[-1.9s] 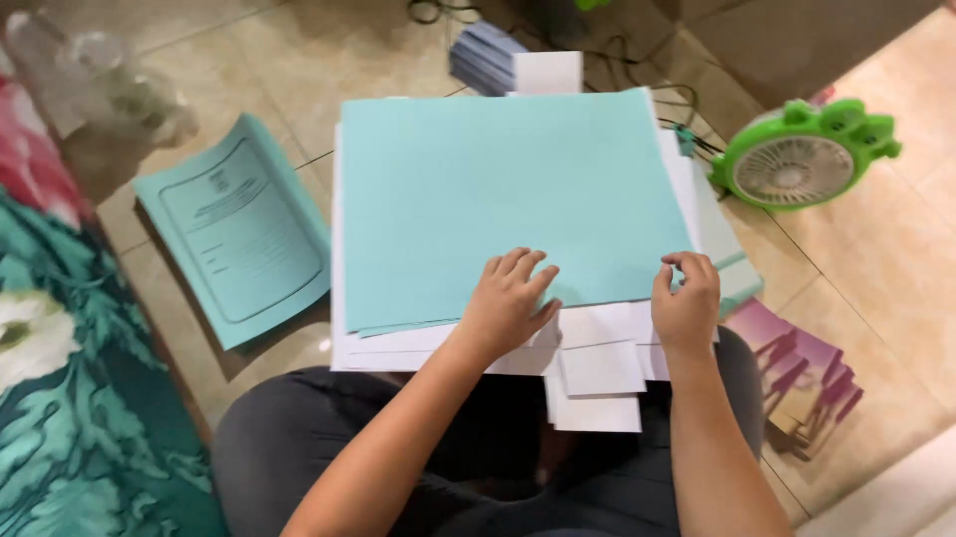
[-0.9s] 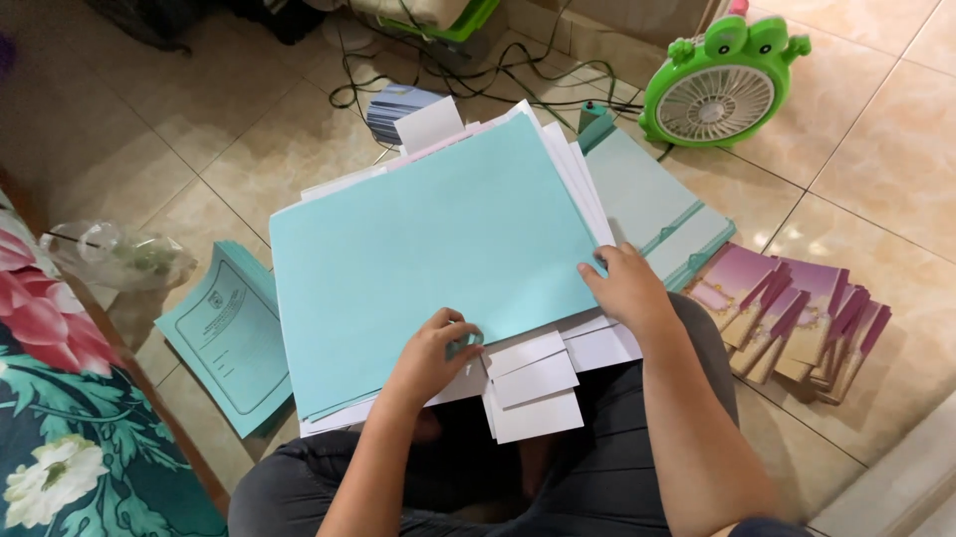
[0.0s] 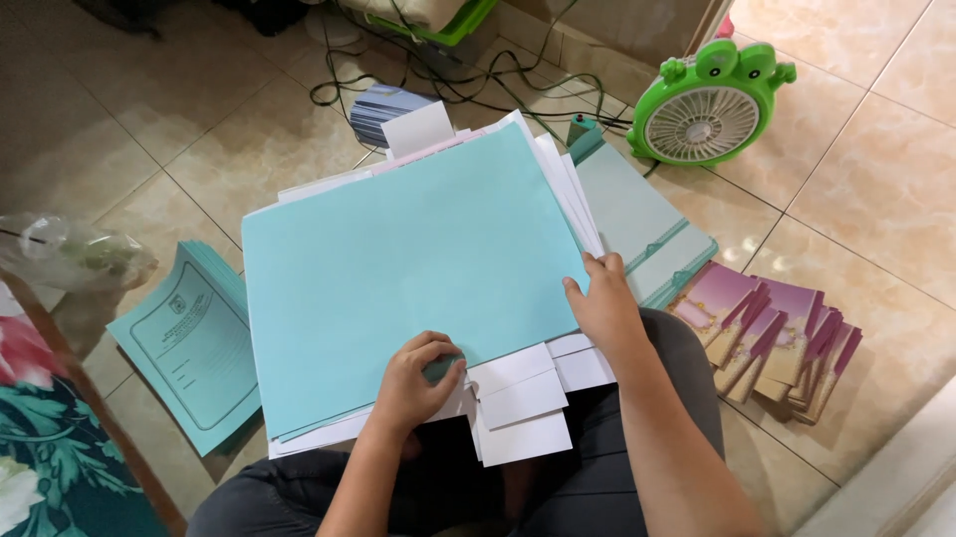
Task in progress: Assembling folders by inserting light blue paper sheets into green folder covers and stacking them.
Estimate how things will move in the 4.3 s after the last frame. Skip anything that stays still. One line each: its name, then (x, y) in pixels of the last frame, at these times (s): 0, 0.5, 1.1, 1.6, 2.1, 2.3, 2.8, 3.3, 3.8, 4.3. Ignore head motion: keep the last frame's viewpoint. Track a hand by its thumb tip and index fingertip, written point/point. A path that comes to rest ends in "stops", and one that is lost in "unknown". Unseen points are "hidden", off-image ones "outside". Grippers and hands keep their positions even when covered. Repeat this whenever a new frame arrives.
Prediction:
light blue-green printed folder sheet: (411, 272) (409, 271) (361, 279) (349, 294) (351, 290) (353, 294) (332, 296) (351, 296) (336, 301) (351, 292)
left hand: (464, 366)/(459, 360) (462, 362)/(460, 358) (490, 274)/(488, 243) (480, 267)/(472, 228) (468, 267)/(453, 223) (462, 260)/(451, 220) (471, 258)/(458, 219) (464, 264)/(452, 225) (461, 260)/(456, 223) (461, 244)/(451, 214)
right hand: (570, 280)/(589, 260) (564, 289)/(571, 257) (530, 324)/(508, 269) (502, 336)/(494, 303) (462, 198)/(452, 168) (455, 190)/(449, 157) (508, 368)/(506, 315) (469, 227)/(458, 196) (508, 334)/(514, 301) (503, 310)/(509, 291)

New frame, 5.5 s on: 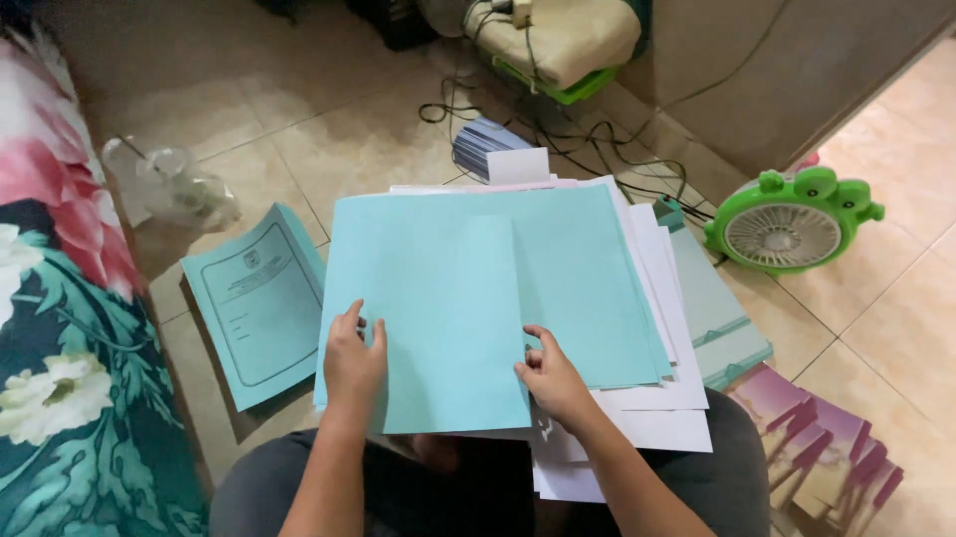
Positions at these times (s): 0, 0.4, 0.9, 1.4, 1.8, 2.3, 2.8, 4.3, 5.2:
light blue-green printed folder sheet: (430, 316) (450, 315) (457, 312) (452, 314) (457, 314) (399, 293) (382, 265) (285, 303) (243, 312)
left hand: (376, 326)/(361, 305) (489, 353)/(474, 315) (483, 349)/(472, 314) (489, 346)/(478, 313) (479, 348)/(462, 314) (409, 331)/(415, 286) (296, 334)/(296, 298) (258, 349)/(223, 348) (567, 393)/(554, 331)
right hand: (522, 369)/(529, 333) (521, 359)/(518, 326) (466, 232)/(473, 204) (527, 389)/(533, 340) (533, 346)/(554, 310) (458, 370)/(436, 356) (476, 336)/(477, 311) (320, 318)/(341, 276) (654, 326)/(655, 326)

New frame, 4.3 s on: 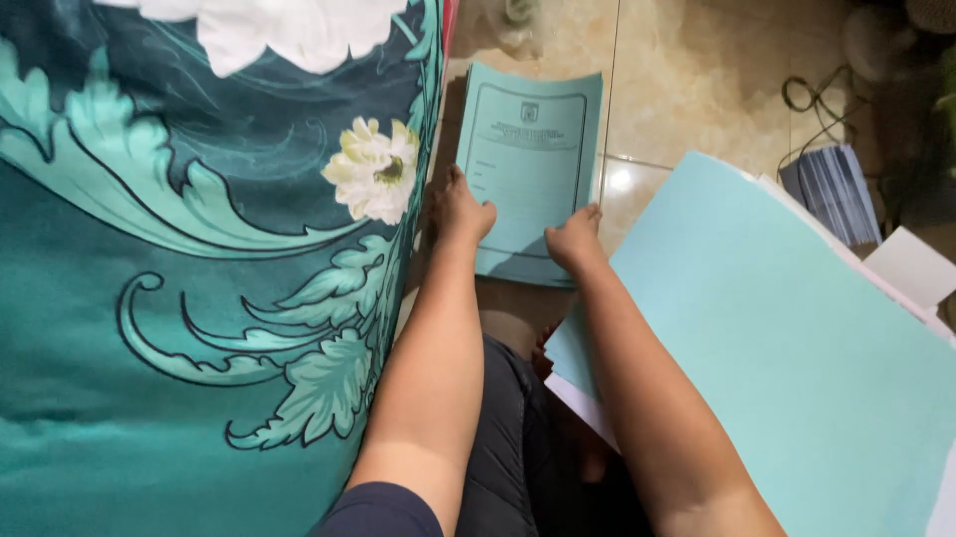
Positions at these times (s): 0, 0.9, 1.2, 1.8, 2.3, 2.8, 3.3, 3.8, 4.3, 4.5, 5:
light blue-green printed folder sheet: (526, 176) (504, 163) stops
light blue-green printed folder sheet: (777, 351) (777, 351) (736, 375) (706, 354) (690, 317) (658, 295) (645, 294) (647, 296) (635, 292) (641, 298) (657, 301)
left hand: (484, 203)/(453, 169) outside/(803, 495) outside/(809, 510) outside (816, 476)/(840, 459) (799, 449)/(817, 400) (798, 424)/(813, 387) (791, 434)/(801, 390) (800, 438)/(808, 390) (793, 426)/(807, 390) (792, 418)/(810, 390)
right hand: (549, 226)/(597, 204) outside outside outside/(834, 531) (785, 535)/(784, 511) (807, 417)/(829, 385) (813, 381)/(839, 349) (756, 520)/(772, 483) (812, 342)/(845, 316) (812, 362)/(844, 338) (764, 510)/(774, 486)

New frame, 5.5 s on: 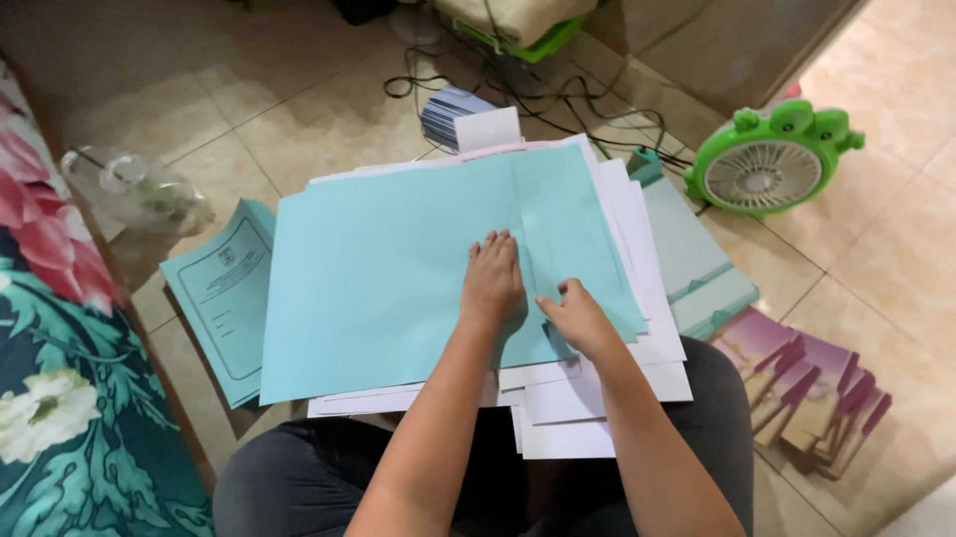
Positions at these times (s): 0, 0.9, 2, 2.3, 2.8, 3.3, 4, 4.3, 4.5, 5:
light blue-green printed folder sheet: (406, 276) (494, 266) (467, 273) (476, 276) (473, 273) (484, 273) (388, 277) (391, 229) (273, 235) (261, 294)
left hand: (513, 263)/(512, 239) (425, 244)/(423, 242) (448, 304)/(427, 272) (446, 302)/(434, 272) (447, 297)/(427, 267) (448, 307)/(429, 275) (419, 295)/(428, 294) (334, 322)/(345, 278) (198, 309)/(197, 286) (250, 345)/(238, 338)
right hand: (536, 300)/(560, 290) (614, 278)/(601, 287) (505, 318)/(521, 278) (484, 211)/(495, 175) (540, 334)/(553, 284) (568, 301)/(597, 282) (432, 397)/(419, 350) (473, 323)/(448, 319) (400, 306)/(399, 280) (324, 290)/(314, 261)

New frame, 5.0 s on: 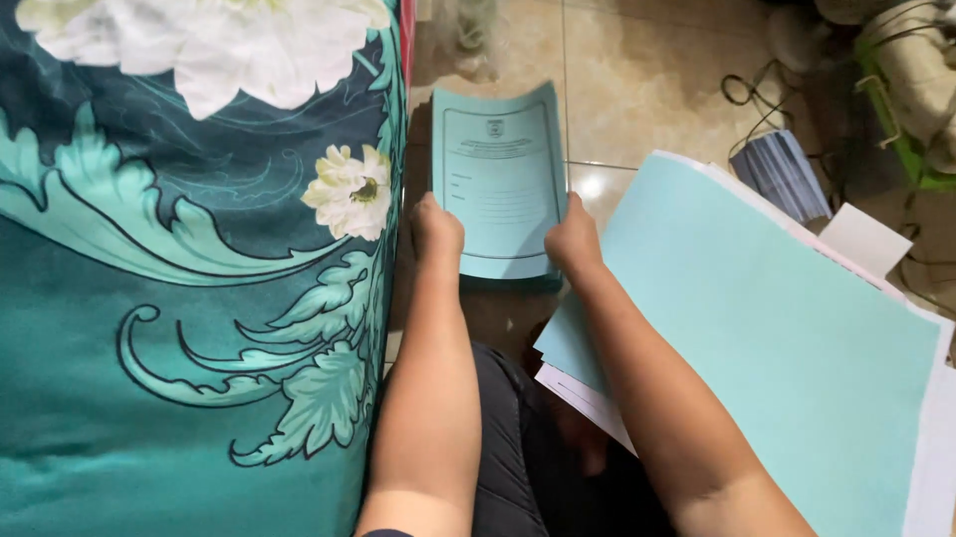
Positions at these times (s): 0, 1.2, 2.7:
light blue-green folder sheet: (747, 351) (747, 351) (645, 301)
left hand: (446, 215)/(437, 198) (726, 349)/(726, 350) (814, 460)/(828, 434)
right hand: (562, 231)/(571, 196) (892, 451)/(888, 443) (813, 489)/(817, 468)

